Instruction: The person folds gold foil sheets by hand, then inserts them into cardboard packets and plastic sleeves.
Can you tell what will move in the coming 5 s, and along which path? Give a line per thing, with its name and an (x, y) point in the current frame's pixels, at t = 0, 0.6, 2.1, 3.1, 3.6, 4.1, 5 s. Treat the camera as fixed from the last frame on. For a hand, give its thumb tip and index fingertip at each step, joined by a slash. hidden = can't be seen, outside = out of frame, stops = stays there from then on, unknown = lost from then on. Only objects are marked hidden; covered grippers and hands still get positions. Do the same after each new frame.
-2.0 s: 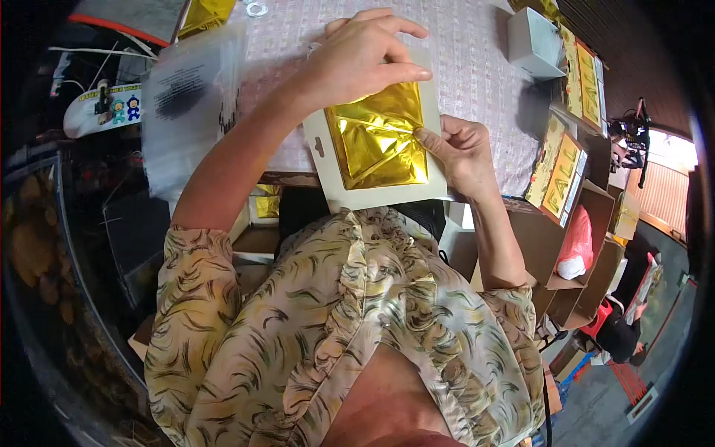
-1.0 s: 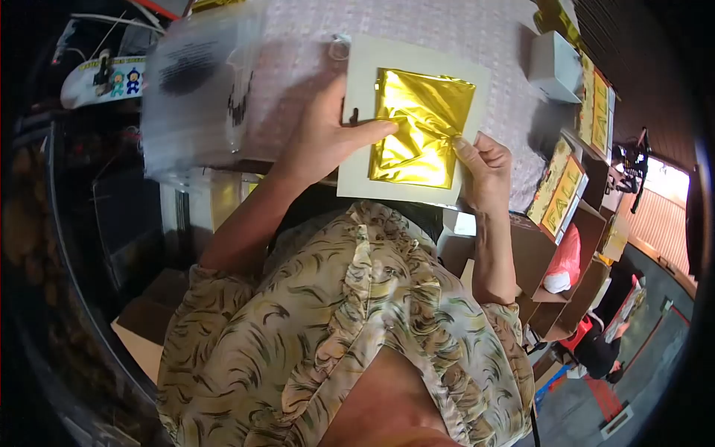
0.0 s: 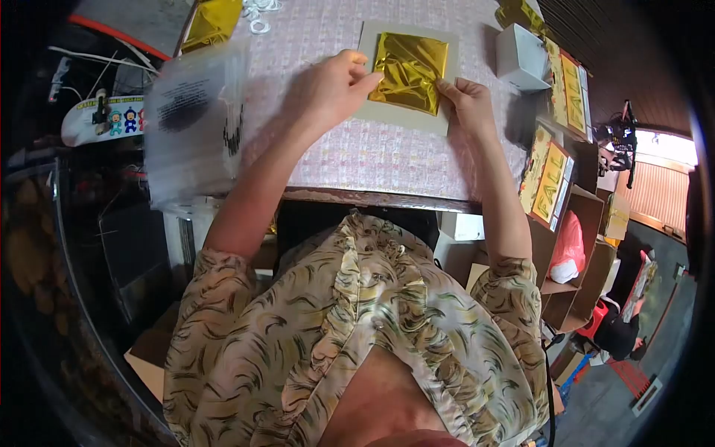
gold foil sheet: (409, 73) (410, 71) (396, 134) (399, 138) (398, 138) (403, 142) (403, 145)
left hand: (375, 78)/(361, 62) (384, 87)/(369, 64) (384, 93)/(398, 88) (360, 118)/(371, 103) (357, 150)/(378, 105) (359, 151)/(379, 104) (353, 116)/(370, 97)
right hand: (438, 82)/(433, 89) (430, 70)/(433, 73) (427, 165)/(427, 130) (443, 165)/(432, 151) (445, 166)/(434, 152) (452, 166)/(451, 152) (447, 127)/(441, 120)

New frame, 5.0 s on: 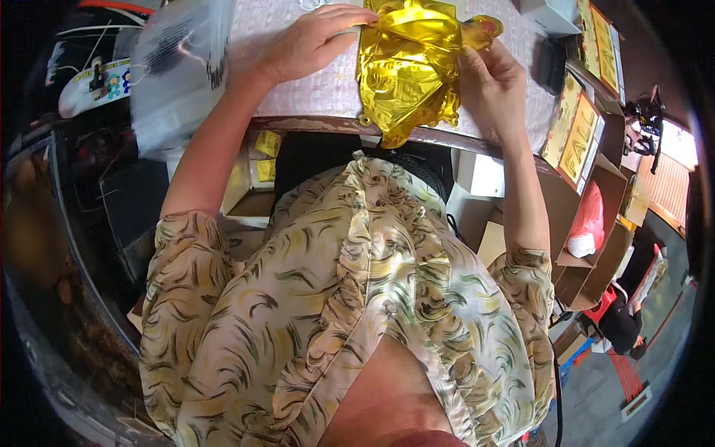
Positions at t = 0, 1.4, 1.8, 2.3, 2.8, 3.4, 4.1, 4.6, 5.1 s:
gold foil sheet: (411, 69) (410, 68) (410, 69) (410, 65) (409, 65) (404, 65) (411, 68) (405, 66) (412, 54)
left hand: (350, 37)/(370, 17) (354, 59)/(373, 51) (364, 65)/(375, 51) (359, 66)/(385, 60) (350, 23)/(355, 16) (434, 34)/(449, 32) (436, 44)/(459, 37) (430, 45)/(450, 35) (449, 129)/(434, 86)
right hand: (463, 52)/(456, 44) (460, 56)/(459, 43) (460, 55)/(459, 46) (458, 64)/(454, 50) (455, 69)/(452, 53) (451, 86)/(446, 71) (468, 86)/(449, 73) stops

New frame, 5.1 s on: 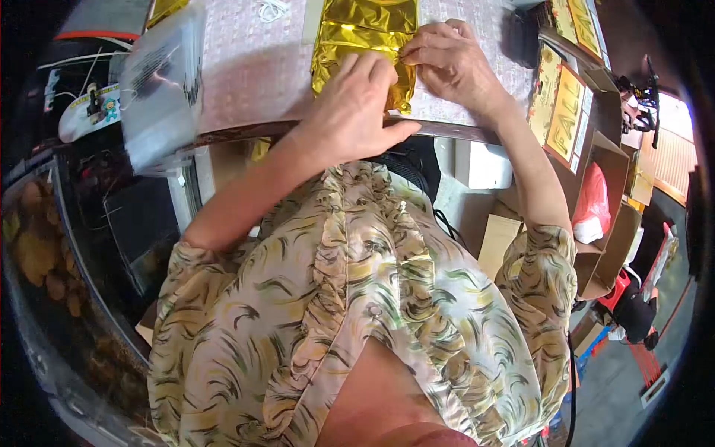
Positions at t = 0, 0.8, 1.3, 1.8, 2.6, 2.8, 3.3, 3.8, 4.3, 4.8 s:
gold foil sheet: (364, 47) (365, 42) (362, 38) (364, 31) (368, 31) (370, 32) (370, 29) (373, 30) (373, 33) (349, 37)
left hand: (411, 116)/(388, 74) (382, 84)/(374, 83) (388, 84)/(370, 80) (382, 54)/(364, 68) (374, 58)/(356, 68) (375, 58)/(356, 68) (376, 58)/(356, 64) (369, 83)/(366, 68) (366, 55)/(356, 46) (332, 91)/(315, 76)
right hand: (427, 68)/(411, 63) (421, 74)/(400, 56) (409, 72)/(402, 55) (408, 62)/(404, 51) (411, 67)/(412, 52) (410, 65)/(412, 53) (402, 75)/(391, 59) (409, 77)/(396, 58) (404, 67)/(403, 53) (405, 61)/(404, 52)

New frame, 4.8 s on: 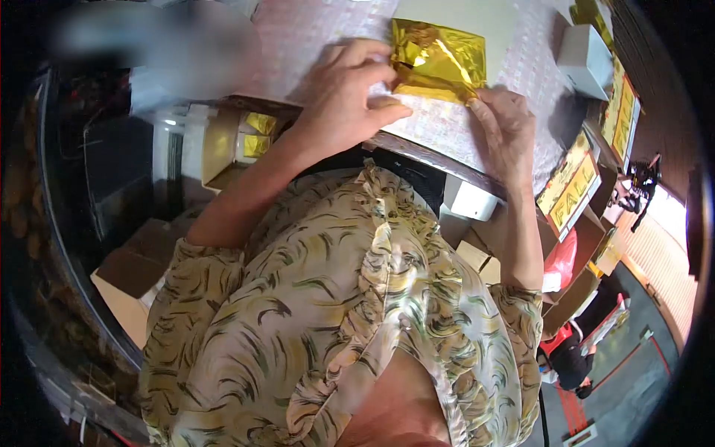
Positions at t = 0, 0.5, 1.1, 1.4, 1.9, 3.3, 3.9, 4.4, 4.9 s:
gold foil sheet: (438, 61) (437, 64) (443, 70) (442, 71) (443, 72) (448, 70) (469, 76) (450, 97) (451, 108)
left hand: (403, 109)/(391, 86) (400, 96)/(385, 89) (434, 93)/(456, 52) (432, 99)/(449, 60) (434, 101)/(456, 62) (414, 87)/(416, 86) (456, 41)/(466, 27) (454, 63)/(463, 60) (452, 61)/(462, 68)
right hand: (474, 106)/(476, 97) (473, 103)/(474, 93) (472, 98)/(475, 96) (485, 101)/(484, 94) (476, 109)/(482, 109) (448, 114)/(454, 92) (490, 106)/(486, 101) (505, 89)/(498, 79) (508, 90)/(501, 79)

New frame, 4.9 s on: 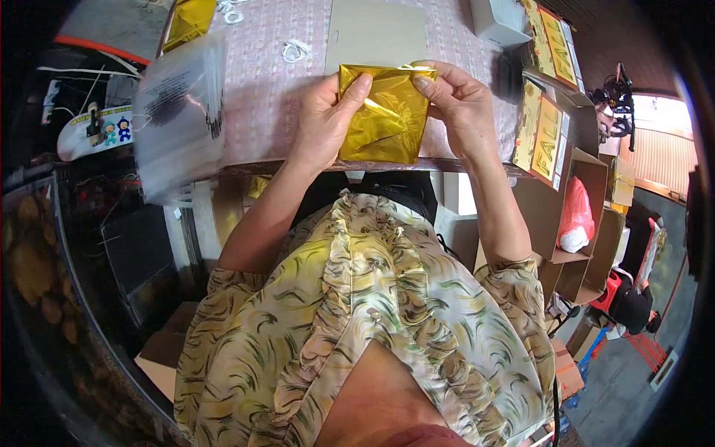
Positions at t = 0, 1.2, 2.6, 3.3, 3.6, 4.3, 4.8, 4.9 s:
gold foil sheet: (384, 114) (383, 108) (452, 83) (390, 40) (381, 42) stops
left hand: (366, 79)/(380, 80) (360, 69)/(369, 73) (287, 47)/(292, 38) (334, 60)/(332, 35) (318, 47)/(322, 33) (391, 46)/(402, 24) (395, 51)/(404, 27) (395, 52)/(405, 27)
right hand: (421, 78)/(414, 73) (433, 96)/(425, 95) (484, 102)/(478, 100) (425, 47)/(424, 50) (413, 44)/(413, 47) (415, 43)/(418, 47) (435, 32)/(431, 28) (429, 21)/(420, 14)

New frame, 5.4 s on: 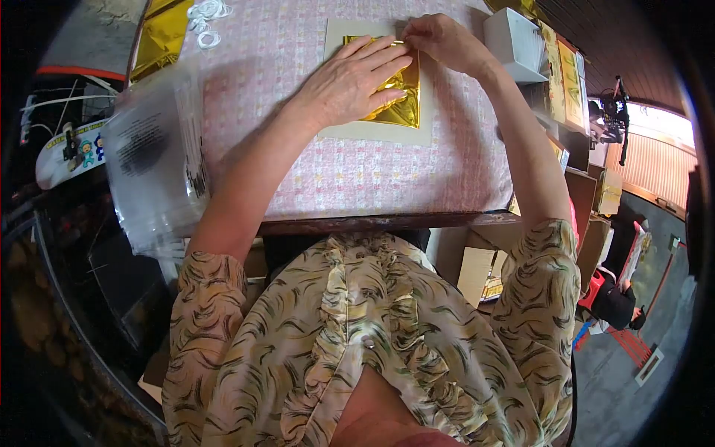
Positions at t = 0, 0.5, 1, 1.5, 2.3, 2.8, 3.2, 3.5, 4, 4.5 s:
left hand: (399, 92)/(407, 58) (398, 91)/(405, 56) (396, 92)/(404, 58) (396, 92)/(405, 58) (395, 95)/(404, 47) (390, 108)/(400, 47) (395, 86)/(410, 38) (397, 94)/(410, 45) (399, 105)/(400, 52) (398, 115)/(399, 50)
right hand: (410, 39)/(404, 37) (408, 37)/(403, 31) (411, 39)/(415, 30) (417, 44)/(419, 35) (404, 96)/(414, 52) (401, 120)/(416, 53) (402, 122)/(416, 53) (401, 123)/(416, 52) (401, 122)/(416, 54) (437, 80)/(437, 84)

